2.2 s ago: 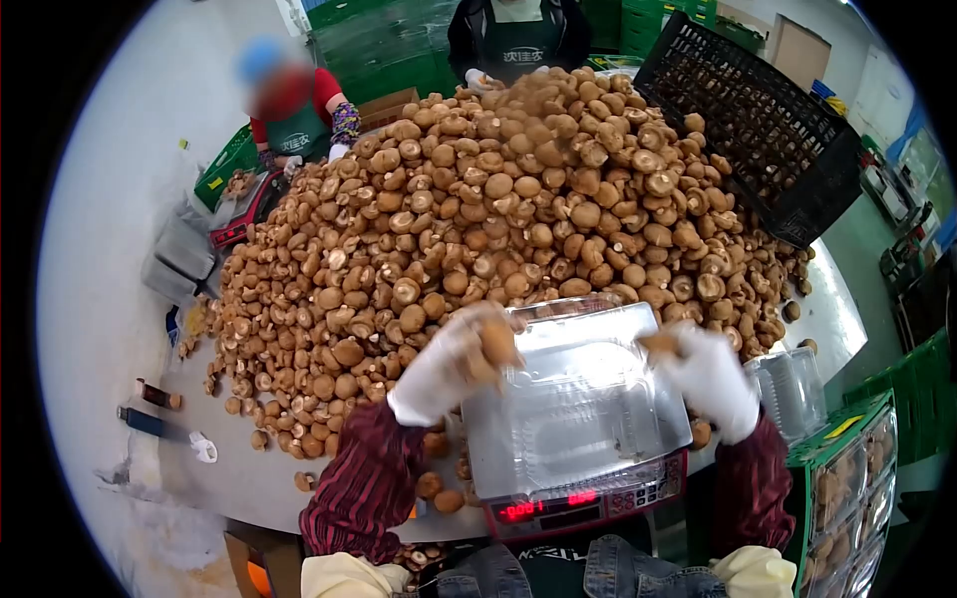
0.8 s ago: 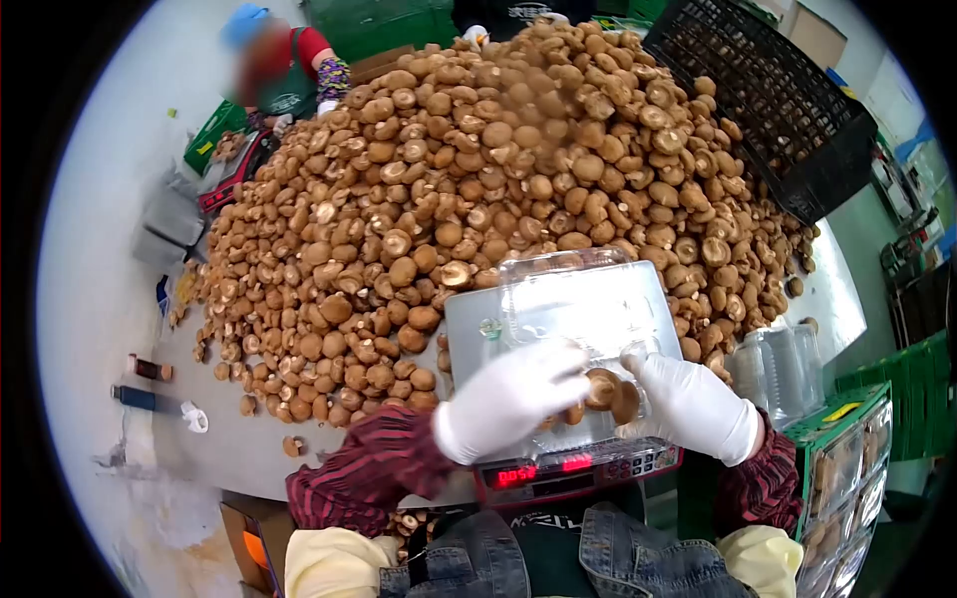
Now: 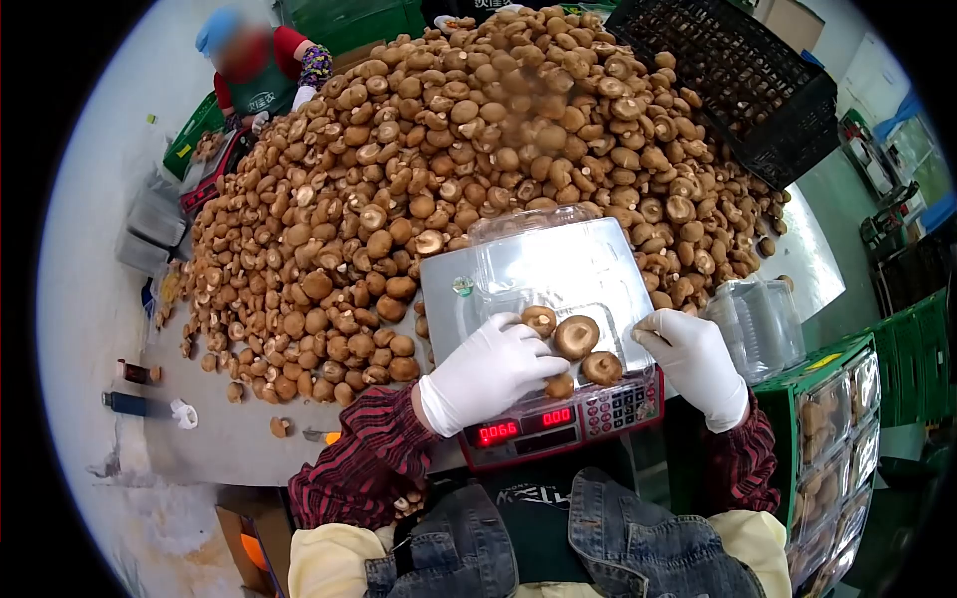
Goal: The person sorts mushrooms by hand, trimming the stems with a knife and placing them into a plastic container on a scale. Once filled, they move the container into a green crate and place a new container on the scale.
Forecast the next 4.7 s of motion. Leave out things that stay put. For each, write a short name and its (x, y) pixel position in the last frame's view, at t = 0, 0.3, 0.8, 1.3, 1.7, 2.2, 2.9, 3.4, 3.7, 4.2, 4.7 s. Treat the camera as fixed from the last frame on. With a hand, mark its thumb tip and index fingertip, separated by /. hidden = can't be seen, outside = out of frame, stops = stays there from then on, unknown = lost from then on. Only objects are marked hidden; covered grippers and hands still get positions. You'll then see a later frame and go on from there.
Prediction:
orange utility knife: (327, 437) (327, 437) (327, 437) (327, 437) (327, 437) (327, 437) (333, 451) (346, 450) (322, 453) (353, 449) (353, 449)
small brown mushroom: (558, 384) (560, 363) (541, 345) (515, 319) stops
brown mushroom: (601, 366) (605, 367) (582, 377) (634, 332) (639, 339) (402, 458) (285, 484) (267, 499) (287, 487) (506, 372) (542, 340)
brown mushroom: (538, 320) (537, 322) (537, 317) (526, 312) (547, 353) (521, 376) stops
left hand: (538, 386)/(563, 367) (548, 387)/(563, 358) (516, 312)/(525, 309) (492, 307)/(520, 301) (537, 372)/(544, 338) (406, 470)/(402, 421) (294, 495)/(273, 479) (271, 512)/(259, 491) (273, 501)/(278, 477) (315, 437)/(306, 420) (295, 394)/(284, 368)
right hand: (641, 337)/(646, 334) (623, 362)/(631, 357) (592, 373)/(592, 371) (644, 324)/(653, 321) (655, 336)/(661, 333) (435, 446)/(438, 450) (345, 462)/(351, 454) (349, 461)/(358, 453) (320, 487)/(311, 453) (513, 384)/(508, 339) (642, 328)/(655, 306)

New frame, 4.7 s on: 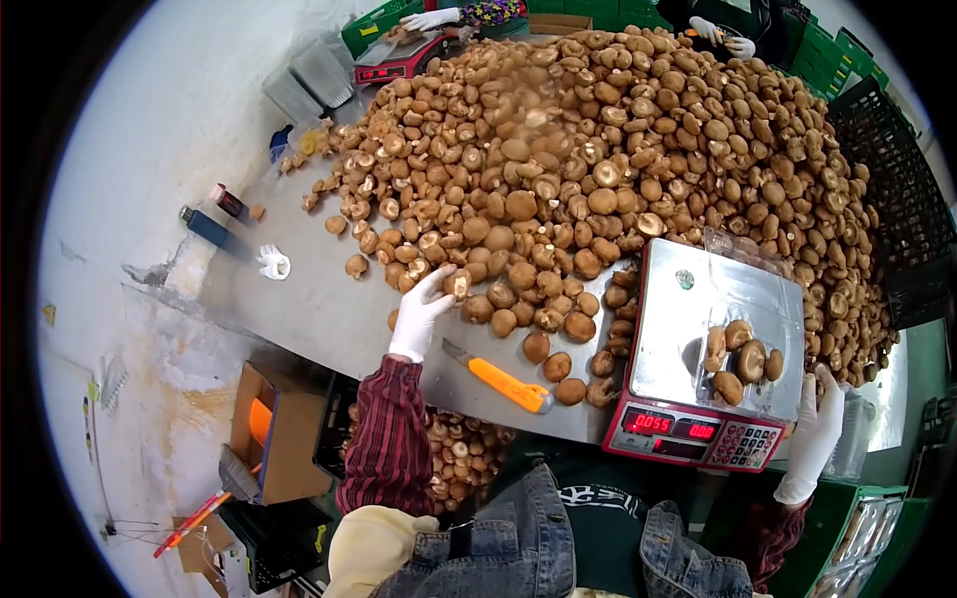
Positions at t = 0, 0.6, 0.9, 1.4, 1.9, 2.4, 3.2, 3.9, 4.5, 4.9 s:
brown mushroom: (456, 283) (417, 395) hidden hidden hidden hidden hidden hidden hidden hidden
brown mushroom: hidden hidden hidden (510, 276) (740, 325) (727, 345) stops
brown mushroom: hidden hidden hidden hidden hidden hidden (529, 172) (672, 279) (701, 306) (761, 339)
left hand: (451, 298)/(450, 266) (416, 396)/(426, 386) (438, 341)/(440, 335) (500, 276)/(506, 267) (749, 342)/(758, 314) (578, 242)/(578, 216) (520, 182)/(530, 154) (665, 250)/(694, 256) (724, 328)/(727, 287) (766, 366)/(783, 338)
right hand: (811, 384)/(822, 371) (798, 381)/(796, 377) (800, 370)/(796, 364) (830, 399)/(825, 391) (752, 370)/(795, 335) (802, 386)/(806, 376) (822, 394)/(825, 384) (802, 385)/(808, 377) (818, 407)/(821, 405) (840, 425)/(835, 426)

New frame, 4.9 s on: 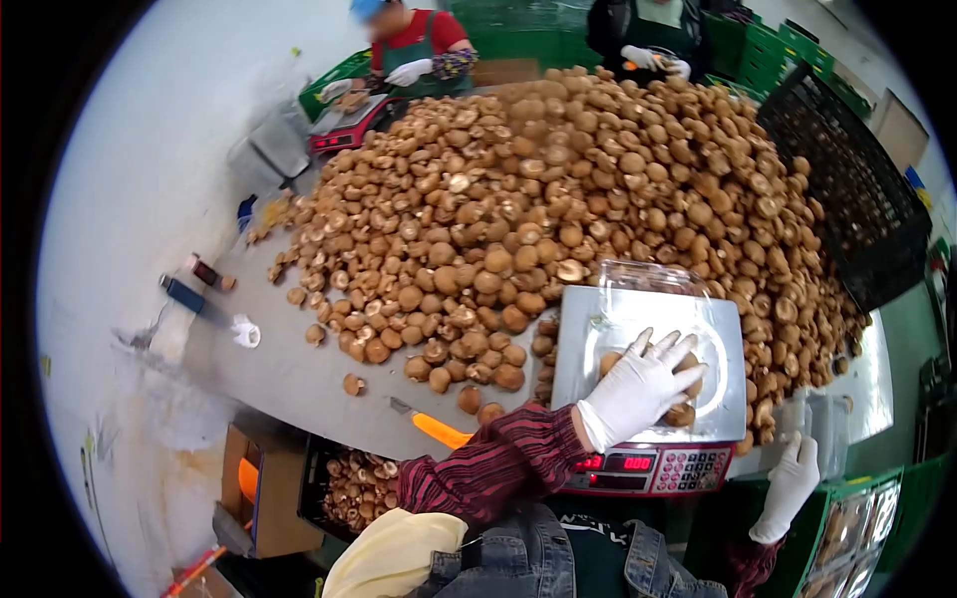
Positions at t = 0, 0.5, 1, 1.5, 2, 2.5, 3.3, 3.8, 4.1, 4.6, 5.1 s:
brown mushroom: (610, 365) (610, 365) (610, 365) (610, 365) (610, 365) (610, 365) (610, 365) (606, 372) (604, 377) (514, 399) hidden
brown mushroom: (685, 366) (662, 350) stops
brown mushroom: hidden hidden (458, 287) (445, 412) hidden hidden hidden hidden hidden hidden hidden
brown mushroom: hidden hidden hidden hidden hidden (434, 268) (634, 342) (631, 337) (627, 344) (600, 360) (599, 350)
left hand: (684, 396)/(699, 365) (448, 287)/(449, 262) (438, 289)/(442, 275) (433, 397)/(445, 391) (436, 276)/(453, 252) (414, 276)/(424, 251) (605, 336)/(614, 304) (614, 378)/(622, 357) (604, 392)/(612, 362) (516, 419)/(515, 380) (383, 411)/(385, 388)
right hand: (793, 436)/(789, 437) (789, 422)/(784, 417) (782, 420)/(780, 419) (778, 428)/(777, 425) (772, 407)/(769, 403) (773, 398)/(770, 396) (741, 403)/(740, 400) (634, 360)/(647, 318) (635, 360)/(646, 326) (601, 381)/(614, 343) (629, 360)/(635, 369)

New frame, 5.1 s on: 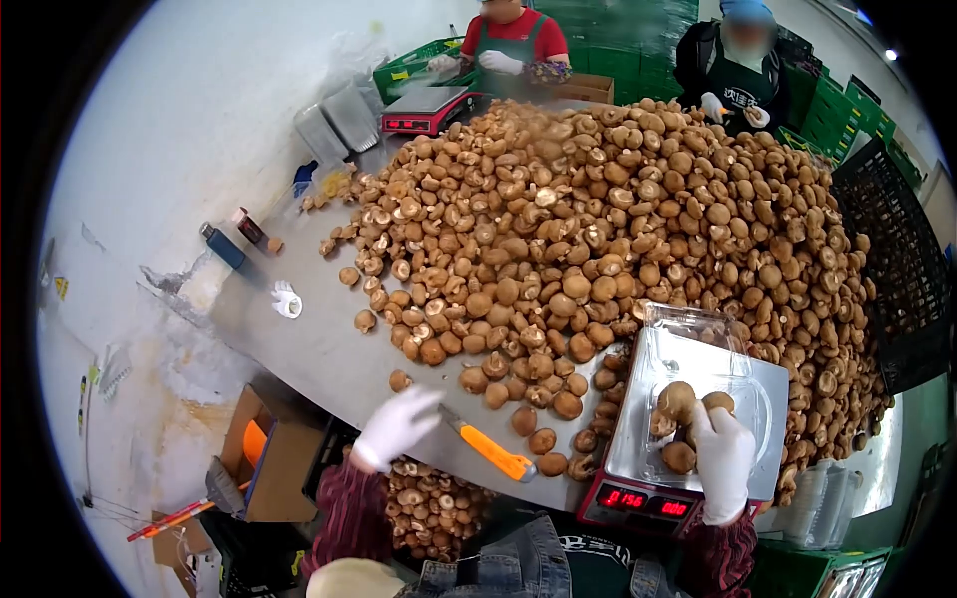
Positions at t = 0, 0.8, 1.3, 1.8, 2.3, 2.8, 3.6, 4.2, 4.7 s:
brown mushroom: hidden (482, 220) (720, 467) (712, 446) stops
brown mushroom: hidden hidden hidden (568, 291) (627, 502) (684, 427) stops
brown mushroom: hidden hidden hidden hidden hidden hidden (631, 351) (714, 408) (714, 408)
left hand: (436, 419)/(442, 395) (466, 214)/(478, 216) (677, 417)/(684, 405) (565, 294)/(571, 267) (632, 533)/(651, 495) (670, 454)/(686, 424) (625, 366)/(631, 330) (555, 316)/(562, 289) (517, 323)/(530, 300)
right hand: (700, 414)/(702, 422) (787, 461)/(778, 464) (696, 466)/(731, 437) (761, 462)/(768, 451) (626, 527)/(641, 527) (714, 514)/(717, 534) (771, 489)/(760, 496) stops

